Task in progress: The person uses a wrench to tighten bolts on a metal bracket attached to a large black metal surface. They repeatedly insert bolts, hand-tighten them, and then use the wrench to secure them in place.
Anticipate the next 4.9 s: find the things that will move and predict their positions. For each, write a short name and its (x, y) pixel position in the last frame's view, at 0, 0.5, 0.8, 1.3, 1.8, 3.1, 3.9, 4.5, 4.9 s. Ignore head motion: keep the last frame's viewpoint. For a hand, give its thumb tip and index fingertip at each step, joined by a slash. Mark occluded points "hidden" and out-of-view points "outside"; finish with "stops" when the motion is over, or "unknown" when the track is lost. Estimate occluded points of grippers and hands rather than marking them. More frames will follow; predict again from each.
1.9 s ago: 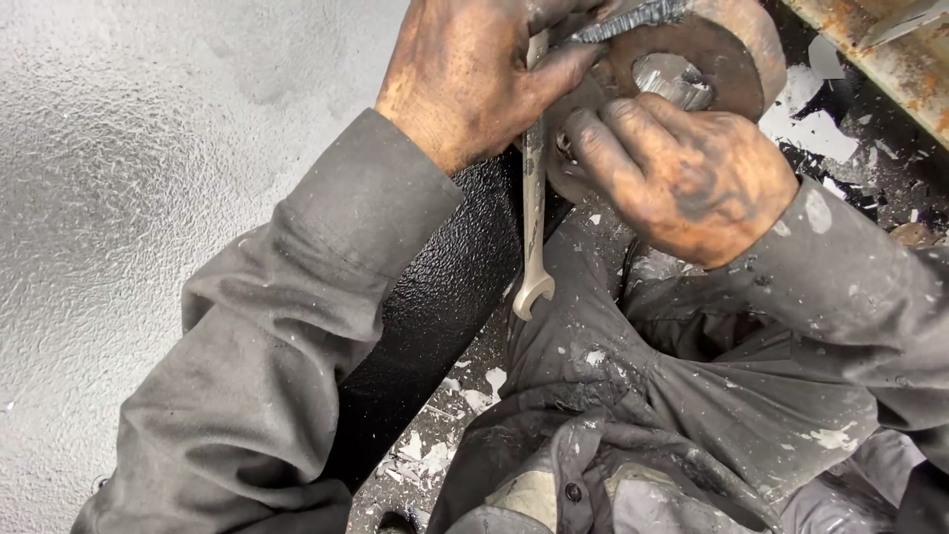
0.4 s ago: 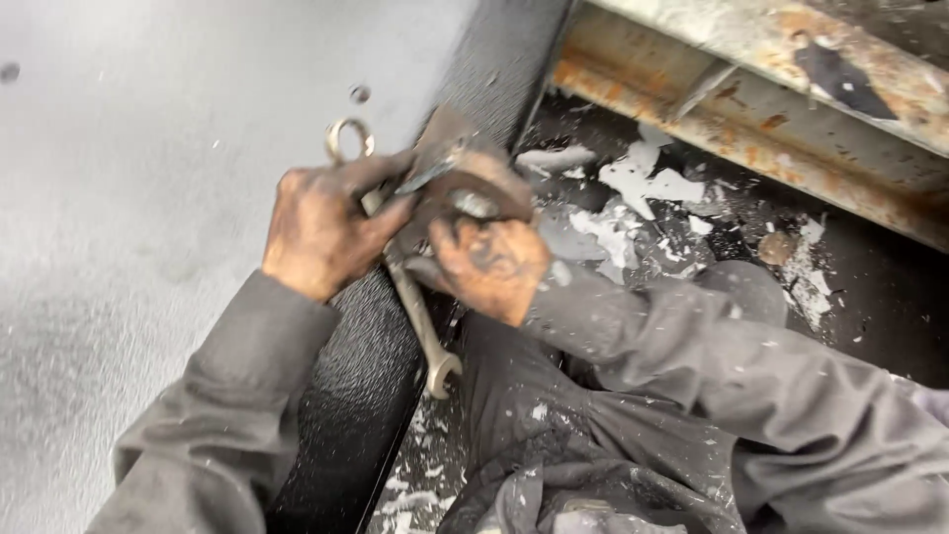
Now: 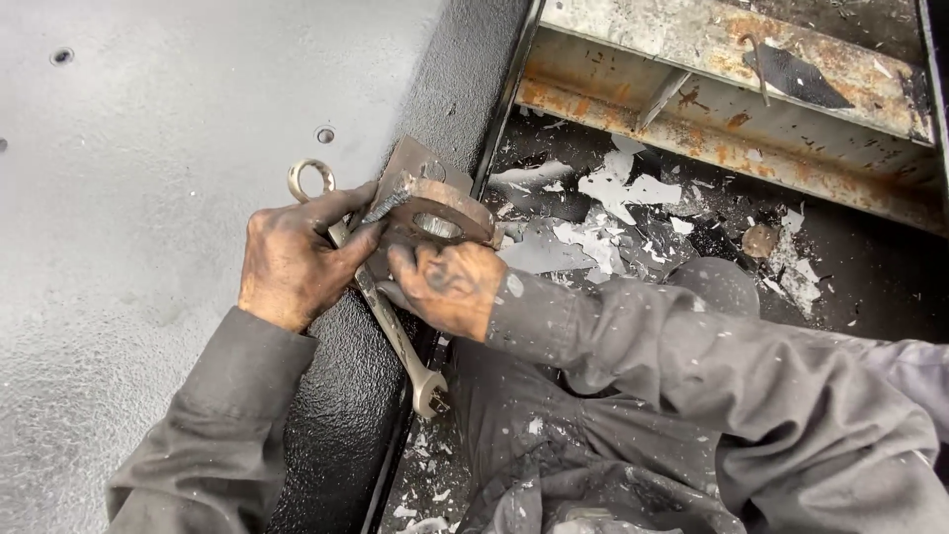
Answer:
silver combination wrench: (368, 285) (366, 282) (373, 288) (374, 272) (377, 281) (349, 285) (362, 266) (368, 276) (345, 271)
left hand: (375, 227)/(363, 197) (374, 225)/(362, 201) (380, 221)/(367, 197) (386, 208)/(373, 183) (387, 216)/(376, 186) (351, 224)/(348, 184) (374, 206)/(356, 175) (377, 207)/(361, 181) (354, 205)/(345, 168)
right hand: (396, 282)/(410, 260) (404, 290)/(406, 264) (395, 267)/(401, 254) (406, 290)/(398, 244) (420, 288)/(390, 271) (348, 273)/(383, 204) (406, 278)/(378, 244) (376, 270)/(404, 246) (409, 279)/(383, 244)

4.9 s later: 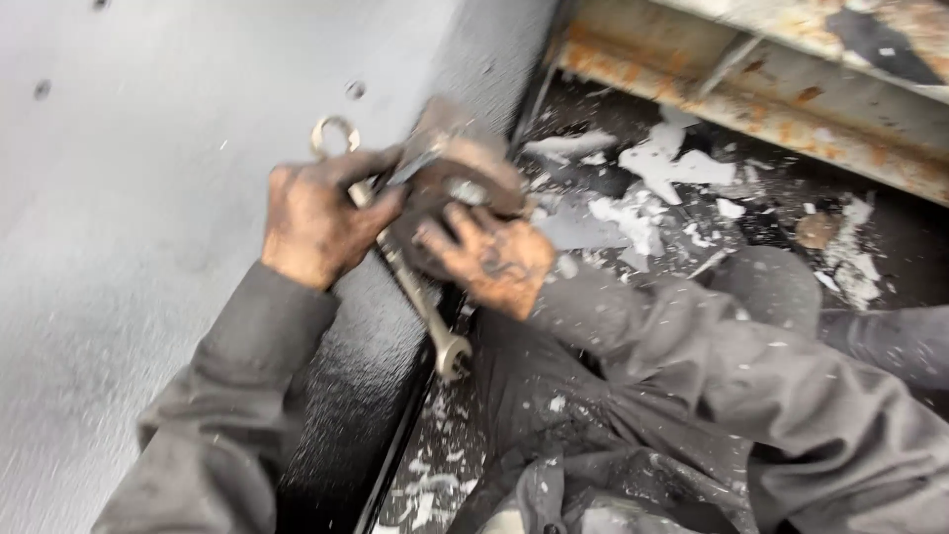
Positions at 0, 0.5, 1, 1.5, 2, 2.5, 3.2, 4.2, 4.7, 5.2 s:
silver combination wrench: (391, 249) (384, 245) (388, 244) (379, 239) (387, 248) (555, 264) (553, 236) (537, 280) (496, 329) (461, 344)
steel hex bolt: hidden (413, 238) (408, 246) (423, 236) (439, 226) (439, 226) (457, 236) (442, 238) (447, 244) (442, 250)
left hand: (405, 185)/(398, 148) (384, 193)/(379, 159) (391, 195)/(385, 162) (382, 186)/(376, 155) (371, 173)/(368, 162) (439, 239)/(443, 190) (450, 228)/(439, 231) (434, 224)/(427, 232) (438, 224)/(433, 227) (439, 229)/(429, 234)
right hand: (451, 260)/(428, 224) (414, 261)/(435, 205) (442, 245)/(416, 228) (431, 241)/(423, 204) (455, 322)/(449, 294) (563, 281)/(566, 287) (568, 243)/(561, 242) (538, 291)/(554, 307) (498, 346)/(501, 369) (468, 374)/(459, 405)

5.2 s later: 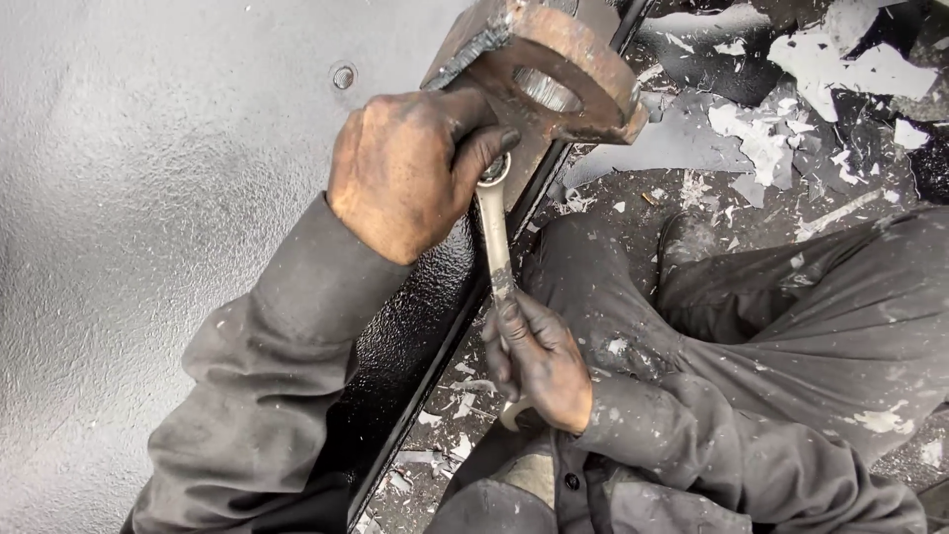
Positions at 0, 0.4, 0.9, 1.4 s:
silver combination wrench: (501, 282) (515, 284) (540, 277) (550, 283)
left hand: (496, 133)/(482, 138) (495, 155)/(467, 150) (485, 155)/(465, 146) (471, 188)/(454, 127)
right hand: (503, 312)/(488, 341) (516, 313)/(505, 339) (540, 302)/(530, 314) (544, 309)/(555, 319)

